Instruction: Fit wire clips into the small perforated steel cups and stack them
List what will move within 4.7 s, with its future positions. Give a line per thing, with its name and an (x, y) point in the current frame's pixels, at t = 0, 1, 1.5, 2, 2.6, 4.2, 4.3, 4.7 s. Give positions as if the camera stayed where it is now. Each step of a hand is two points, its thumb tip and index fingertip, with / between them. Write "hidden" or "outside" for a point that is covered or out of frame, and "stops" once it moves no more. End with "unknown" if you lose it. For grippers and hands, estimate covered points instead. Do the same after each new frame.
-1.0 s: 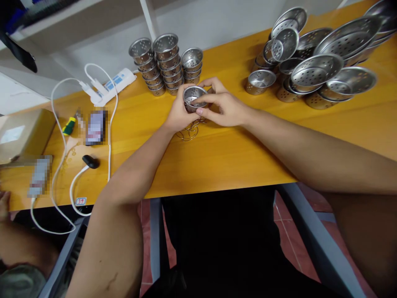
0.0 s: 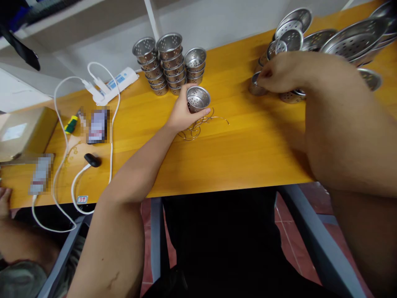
small perforated steel cup: (198, 99) (196, 98) (265, 75) (261, 74) (271, 73) stops
small perforated steel cup: (195, 59) (195, 59) (195, 59) (195, 59) (193, 59) (182, 88) stops
left hand: (206, 111)/(195, 85) (205, 117)/(197, 86) (203, 107)/(195, 83) (201, 107)/(196, 85) (199, 104)/(196, 88) (193, 91)/(179, 82) stops
right hand: (257, 87)/(262, 91) (199, 117)/(197, 115) (264, 83)/(263, 80) (249, 72)/(251, 66) (193, 75)/(194, 70) (210, 101)/(216, 96) unknown

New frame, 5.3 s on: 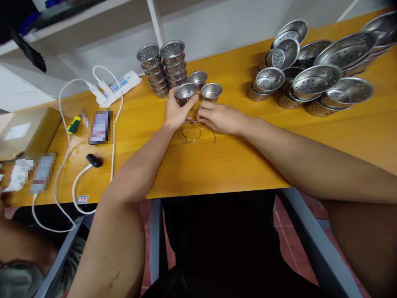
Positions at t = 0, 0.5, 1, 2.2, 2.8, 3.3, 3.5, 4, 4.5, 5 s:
small perforated steel cup: (185, 94) (187, 93) (190, 94) (191, 95) (195, 96) (201, 99) (201, 99) (197, 98) (197, 98) (192, 96)
curved wire clip: hidden (199, 117) (205, 106) (218, 83) (208, 87) (205, 92) (205, 92) hidden hidden hidden
left hand: (196, 96)/(183, 87) (198, 99)/(185, 83) (198, 105)/(186, 83) (197, 108)/(188, 82) (207, 112)/(193, 84) (211, 117)/(200, 87) (211, 115)/(201, 88) (204, 111)/(199, 89) (206, 111)/(199, 89) (201, 107)/(192, 85)
right hand: (197, 120)/(198, 124) (202, 118)/(201, 121) (204, 109)/(204, 108) (214, 82)/(217, 84) (203, 89)/(211, 90) (197, 94)/(210, 92) (198, 92)/(208, 92) (200, 104)/(208, 96) (195, 108)/(207, 100) (196, 104)/(200, 93)

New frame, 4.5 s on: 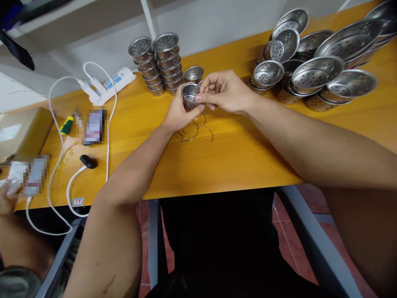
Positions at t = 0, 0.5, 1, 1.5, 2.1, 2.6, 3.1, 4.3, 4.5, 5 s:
small perforated steel cup: (191, 94) (186, 92) (188, 92) (189, 92) (197, 95) (279, 53) (277, 63) stops
small perforated steel cup: (207, 88) (207, 88) (207, 88) (207, 88) (207, 88) (207, 88) (207, 88) (178, 89) (183, 91) (183, 91)
left hand: (201, 108)/(194, 85) (197, 104)/(186, 80) (197, 104)/(188, 80) (200, 103)/(189, 81) (200, 114)/(191, 79) (202, 107)/(191, 81) (201, 107)/(192, 84) (189, 90)/(181, 85) (194, 88)/(186, 88) (193, 89)/(187, 88)
right hand: (188, 105)/(202, 97) (190, 101)/(194, 89) (192, 107)/(186, 99) (191, 107)/(184, 97) (188, 113)/(182, 81) (260, 79)/(276, 49) (254, 84)/(266, 54) (207, 143)/(191, 111) (195, 141)/(185, 115) (193, 124)/(191, 127)

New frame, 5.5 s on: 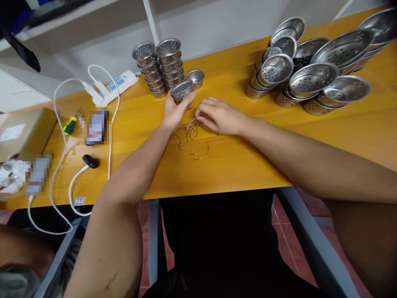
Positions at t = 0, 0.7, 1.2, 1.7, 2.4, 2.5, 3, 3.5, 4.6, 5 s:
small perforated steel cup: (182, 92) (187, 94) (188, 96) (190, 97) (201, 101) (201, 101) (199, 102) (201, 104) (196, 99) (196, 99)
curved wire clip: (193, 122) (197, 116) (209, 106) (220, 83) (209, 91) (209, 92) (207, 95) hidden hidden hidden
left hand: (192, 92)/(182, 89) (203, 100)/(184, 84) (206, 104)/(186, 86) (206, 106)/(192, 85) (218, 115)/(203, 90) (218, 114)/(202, 91) (214, 109)/(203, 94) (209, 119)/(205, 95) (202, 111)/(193, 82) (205, 107)/(195, 81)
right hand: (197, 118)/(198, 120) (199, 114)/(198, 115) (203, 109)/(210, 101) (214, 88)/(216, 84) (203, 93)/(206, 94) (203, 94)/(205, 93) (203, 91)/(203, 96) (203, 105)/(213, 101) (203, 112)/(200, 89) (198, 114)/(194, 93)

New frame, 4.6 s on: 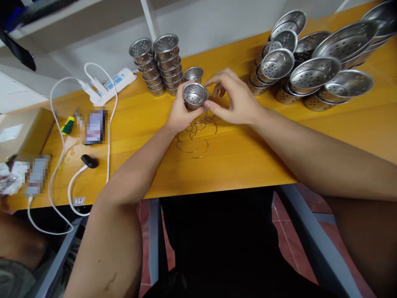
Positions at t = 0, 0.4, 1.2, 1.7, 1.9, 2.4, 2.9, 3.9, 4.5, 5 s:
small perforated steel cup: (195, 96) (194, 96) (199, 96) (229, 93) (232, 95) (228, 100) (239, 98) (270, 92) stops
small perforated steel cup: (193, 74) (193, 74) (193, 74) (193, 74) (193, 74) (193, 74) (193, 74) (193, 74) (185, 95) (185, 96)
left hand: (201, 109)/(191, 79) (204, 105)/(193, 77) (202, 112)/(194, 82) (204, 114)/(195, 83) (201, 109)/(193, 83) (197, 104)/(192, 88) (198, 106)/(193, 89) (180, 104)/(181, 88) (199, 100)/(186, 88) (198, 93)/(191, 95)
right hand: (201, 109)/(198, 86) (197, 112)/(192, 90) (196, 114)/(190, 88) (220, 103)/(224, 79) (220, 104)/(223, 89) (221, 108)/(223, 103) (245, 98)/(235, 96) (193, 89)/(190, 68) (195, 105)/(188, 91) (198, 130)/(193, 128)

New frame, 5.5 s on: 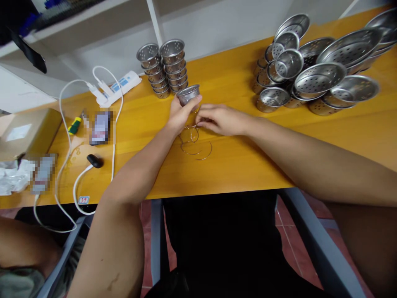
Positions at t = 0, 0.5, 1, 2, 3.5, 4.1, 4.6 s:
small perforated steel cup: (189, 95) (188, 96) (189, 96) (206, 103) (204, 101) (201, 98) (200, 101)
curved wire clip: (195, 128) (196, 113) (204, 106) (221, 83) (230, 70) (225, 77) (211, 91)
left hand: (199, 94)/(192, 93) (201, 93)/(193, 93) (202, 94)/(193, 92) (208, 118)/(203, 88) (211, 113)/(200, 86) (210, 109)/(200, 84) (212, 113)/(200, 89)
right hand: (198, 124)/(198, 127) (198, 110)/(200, 111) (205, 104)/(205, 105) (220, 79)/(221, 82) (225, 70)/(224, 76) (218, 75)/(220, 78) (202, 99)/(209, 93)

